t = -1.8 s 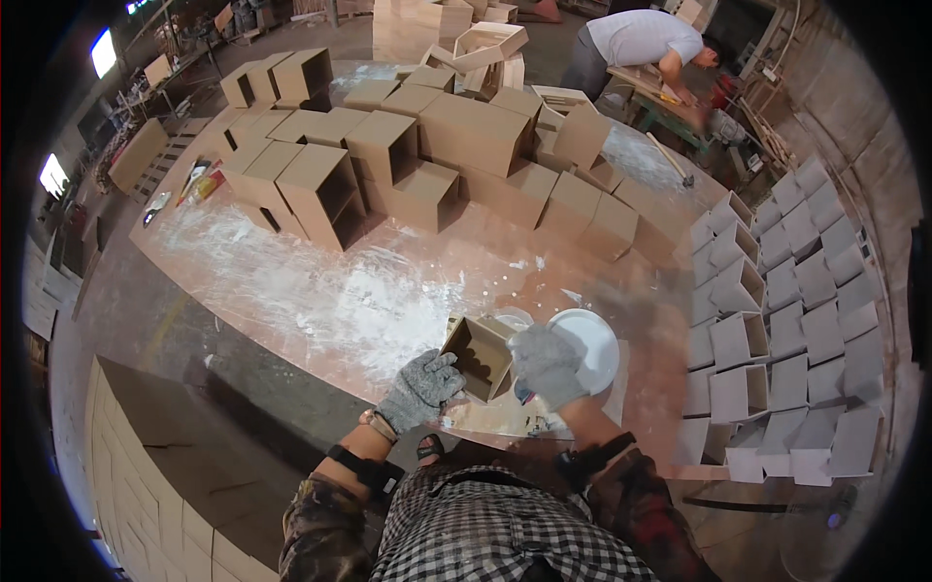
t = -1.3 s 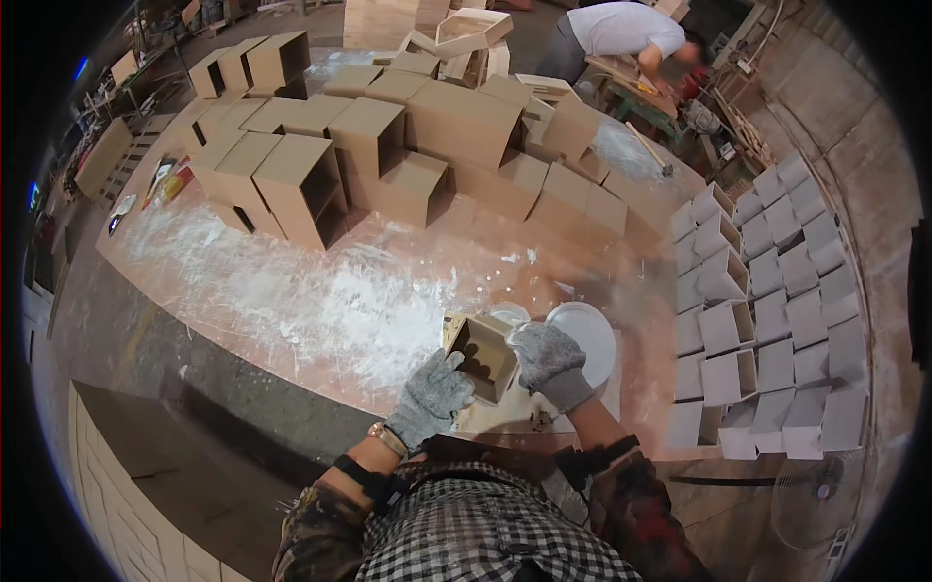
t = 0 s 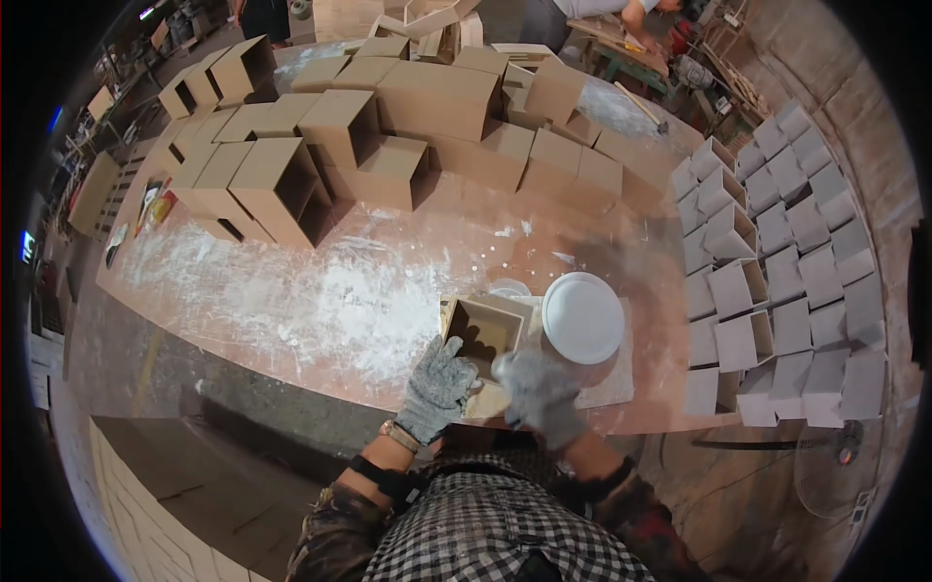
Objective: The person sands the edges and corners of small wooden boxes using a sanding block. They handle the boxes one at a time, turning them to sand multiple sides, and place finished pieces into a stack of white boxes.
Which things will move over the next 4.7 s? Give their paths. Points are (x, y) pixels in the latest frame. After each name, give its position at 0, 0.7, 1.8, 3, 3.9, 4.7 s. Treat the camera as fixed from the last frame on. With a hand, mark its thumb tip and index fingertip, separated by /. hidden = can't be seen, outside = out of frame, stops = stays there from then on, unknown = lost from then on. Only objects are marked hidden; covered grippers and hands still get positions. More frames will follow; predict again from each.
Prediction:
small hand tool with blue grip: (513, 410) (484, 422) (501, 398) (521, 341) (535, 421) (529, 351)
left hand: (476, 387)/(469, 374) (478, 384)/(468, 370) (465, 377)/(459, 361) (477, 375)/(467, 361) (488, 357)/(481, 334) (478, 371)/(478, 355)
right hand: (509, 389)/(503, 371) (500, 434)/(491, 422) (500, 355)/(505, 352) (517, 319)/(522, 312) (535, 386)/(534, 379) (529, 320)/(536, 321)

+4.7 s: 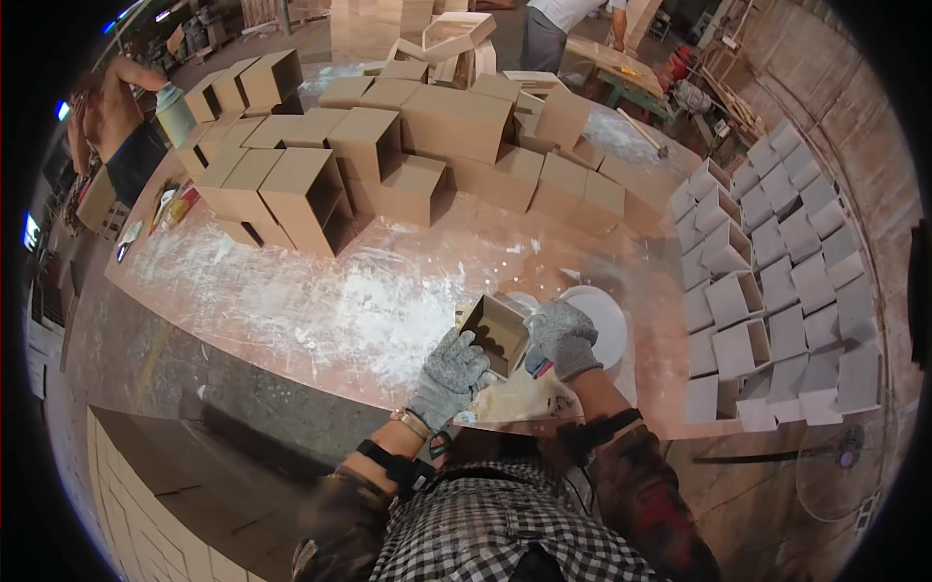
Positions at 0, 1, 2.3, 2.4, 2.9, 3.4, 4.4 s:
white-coated open wooden box: (495, 333) (496, 334) (488, 334) (487, 335) (497, 338) (479, 321) (731, 394)
small hand tool with blue grip: (536, 359) (544, 347) (483, 412) (476, 419) hidden hidden (632, 521)
left hand: (489, 378)/(489, 362) (484, 379)/(479, 365) (479, 375)/(477, 360) (476, 375)/(476, 356) (493, 389)/(499, 355) (475, 365)/(477, 355) (710, 422)/(715, 414)
right hand: (536, 331)/(543, 332) (542, 336)/(544, 332) (512, 391)/(512, 374) (501, 432)/(497, 417) (564, 473)/(569, 455) (585, 472)/(592, 454) (651, 514)/(652, 511)

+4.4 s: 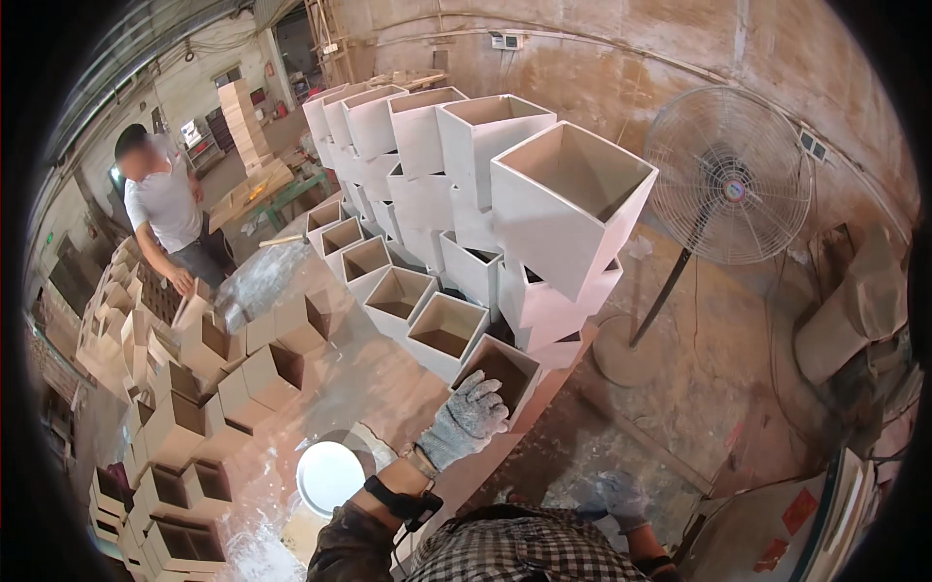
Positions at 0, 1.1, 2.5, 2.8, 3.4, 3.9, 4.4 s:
left hand: (504, 428)/(502, 414) (494, 426)/(496, 417) (475, 439)/(484, 426) (477, 438)/(491, 423) (502, 426)/(503, 419) (510, 429)/(516, 417) (497, 422)/(501, 412)
right hand: (600, 488)/(601, 483) (563, 439)/(560, 419) (528, 437)/(533, 410) (541, 441)/(546, 414) (553, 446)/(554, 416) (551, 431)/(545, 426) (546, 443)/(546, 431)

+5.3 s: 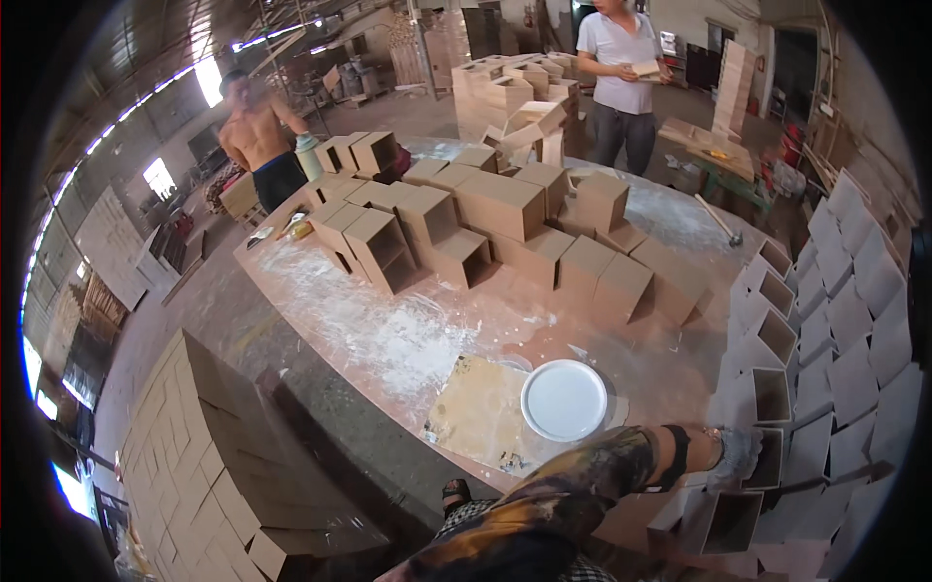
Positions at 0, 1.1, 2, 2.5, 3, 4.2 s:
white-coated open wooden box: (751, 457) (651, 420) (591, 404) (608, 408) (695, 391) (757, 449)
left hand: (730, 472)/(731, 470) (634, 405)/(644, 401) (575, 399)/(587, 380) (570, 363)/(596, 367) (675, 444)/(691, 433) (765, 462)/(761, 446)
right hand: (660, 534)/(667, 525) (616, 566)/(627, 555) (648, 482)/(668, 461) (618, 533)/(632, 520) outside/(617, 580) outside

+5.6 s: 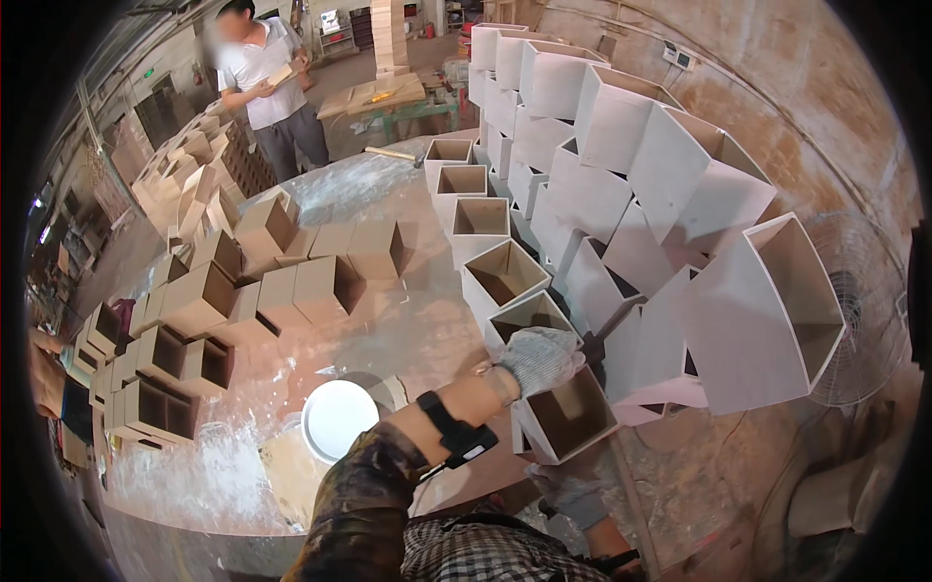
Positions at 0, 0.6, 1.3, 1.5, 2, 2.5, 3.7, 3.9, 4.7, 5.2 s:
plain brown wooden box: (326, 288) (326, 288) (326, 288) (326, 288) (326, 288) (326, 288) (334, 281) (335, 282) (246, 353) (249, 473)
small hand tool with blue grip: hidden hidden hidden hidden (510, 509) (480, 510) (441, 536) (442, 535) (451, 530) (412, 517)
left hand: (581, 365)/(568, 354) (510, 379)/(529, 362) (515, 386)/(533, 366) (496, 372)/(505, 356) (398, 483)/(403, 470) (293, 432)/(292, 422) (358, 309)/(376, 294) (361, 306)/(374, 292) (231, 357)/(229, 363) (246, 482)/(244, 485)
right hand: (541, 479)/(540, 460) (542, 484)/(539, 471) (535, 483)/(528, 474) (541, 495)/(534, 482) (503, 476)/(491, 464) (488, 474)/(477, 463) (477, 493)/(475, 481) (476, 495)/(474, 483) (460, 499)/(457, 479) (411, 499)/(410, 477)

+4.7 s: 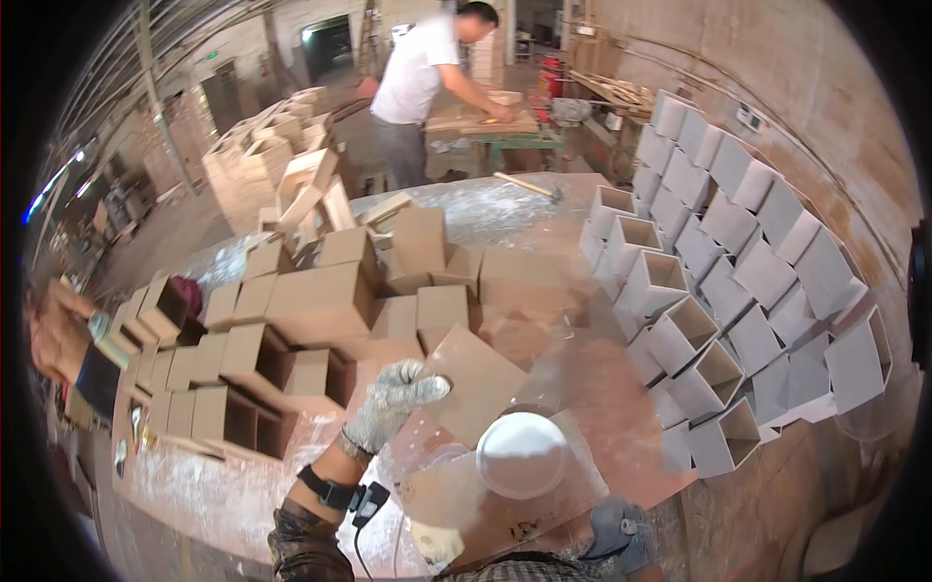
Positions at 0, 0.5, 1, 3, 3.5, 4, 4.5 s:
plain brown wooden box: (472, 384) (433, 523) (448, 514) (431, 529) (441, 533) (432, 539) (437, 532)
small hand tool with blue grip: (601, 550) (580, 541) (563, 492) (562, 483) (500, 531) (445, 528) (456, 522)
left hand: (447, 387)/(435, 393) (419, 526)/(411, 530) (411, 523)/(422, 511) (389, 541)/(399, 529) (392, 524)/(407, 523) (398, 524)/(416, 528) (402, 519)/(419, 527)
right hand: (616, 521)/(606, 504) (587, 523)/(579, 504) (566, 505)/(560, 494) (568, 495)/(568, 486) (518, 540)/(497, 531) (463, 526)/(457, 526) (469, 555)/(461, 543)

